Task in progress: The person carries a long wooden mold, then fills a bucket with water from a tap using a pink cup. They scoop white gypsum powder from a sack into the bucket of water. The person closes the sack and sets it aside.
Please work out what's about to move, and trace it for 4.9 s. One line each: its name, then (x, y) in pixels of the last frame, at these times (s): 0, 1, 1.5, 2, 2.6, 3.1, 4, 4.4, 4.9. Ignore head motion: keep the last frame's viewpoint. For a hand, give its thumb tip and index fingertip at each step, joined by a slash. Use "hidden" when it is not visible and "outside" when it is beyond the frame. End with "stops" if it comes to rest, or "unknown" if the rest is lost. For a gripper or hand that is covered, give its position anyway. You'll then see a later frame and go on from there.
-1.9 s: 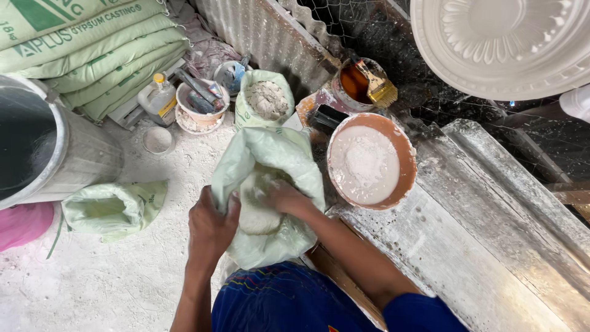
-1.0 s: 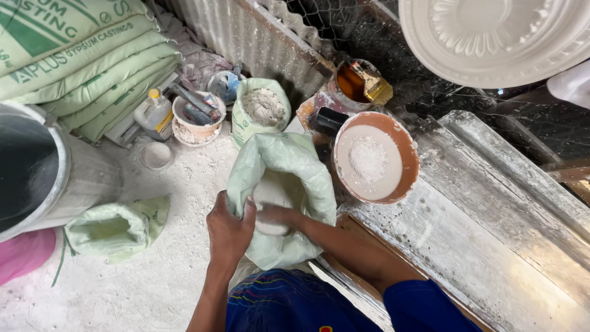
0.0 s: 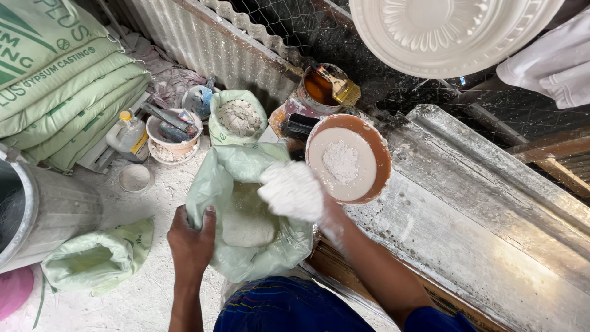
green sack with gypsum powder: (247, 212) (250, 212) (253, 214) (253, 209) (261, 201) outside (95, 313) (109, 313) (68, 327)
nearly empty green gypsum sack: (97, 258) (97, 258) (97, 258) (97, 258) (97, 258) (97, 258) (97, 258) (102, 254) (50, 261)
left hand: (211, 209)/(200, 209) (216, 210)/(202, 212) (224, 230)/(210, 234) (210, 250)/(208, 240) (222, 237)/(215, 222) outside (63, 303)/(55, 296) (92, 261)/(86, 264) (53, 279)/(49, 273)
right hand: (286, 183)/(277, 180) (336, 167)/(341, 164) (294, 193)/(303, 162) (311, 136)/(314, 131) (300, 118)/(313, 98) (276, 191)/(290, 188) (145, 305)/(155, 298) (148, 314)/(159, 307) (135, 282)/(138, 267)

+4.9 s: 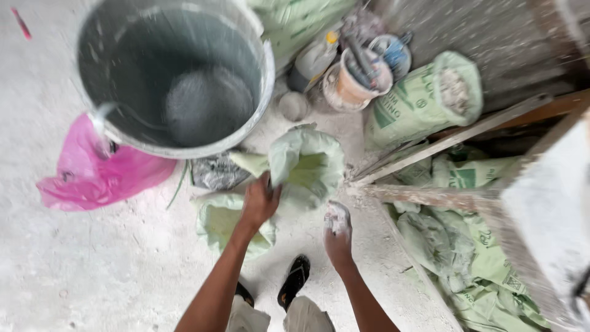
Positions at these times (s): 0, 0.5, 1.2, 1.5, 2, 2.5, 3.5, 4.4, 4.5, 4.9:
nearly empty green gypsum sack: (302, 168) (379, 252) (428, 208) (387, 263) (380, 295) (349, 283) outside outside outside (159, 317)
left hand: (279, 186)/(273, 177) outside (569, 79)/outside (400, 210)/(378, 176) (343, 306)/(354, 285) outside/(292, 277) outside outside outside (108, 321)/(135, 299)
right hand: (330, 222)/(332, 208) (380, 163)/(384, 149) (419, 178)/(422, 166) (381, 201)/(383, 190) (345, 229)/(347, 219) (327, 214)/(327, 204) (268, 243)/(275, 208) outside/(185, 267) (163, 318)/(192, 261) (215, 299)/(214, 277)

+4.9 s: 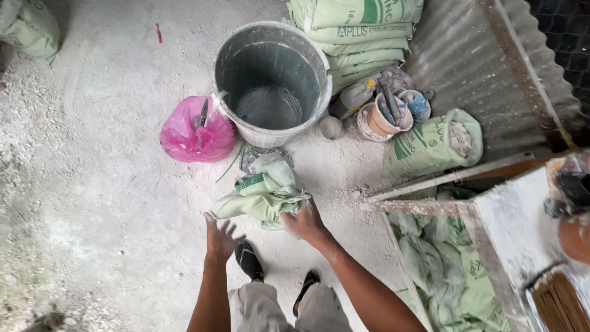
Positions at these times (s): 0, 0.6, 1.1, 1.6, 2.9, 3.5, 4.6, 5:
nearly empty green gypsum sack: (263, 194) (274, 188) (285, 192) (292, 195) (302, 199) (305, 200) (308, 199) (313, 199)
left hand: (204, 217)/(213, 215) (233, 188)/(227, 184) (259, 196)/(255, 188) (270, 199)/(267, 186) (279, 196)/(282, 187) (288, 193)/(289, 185) (291, 209)/(293, 199) (302, 202)/(303, 193)
right hand: (282, 206)/(284, 194) (307, 187)/(304, 184) (312, 190)/(309, 183) (323, 194)/(319, 189) (341, 207)/(330, 206) (348, 207)/(333, 204) (347, 206)/(335, 203) (353, 201)/(336, 199)

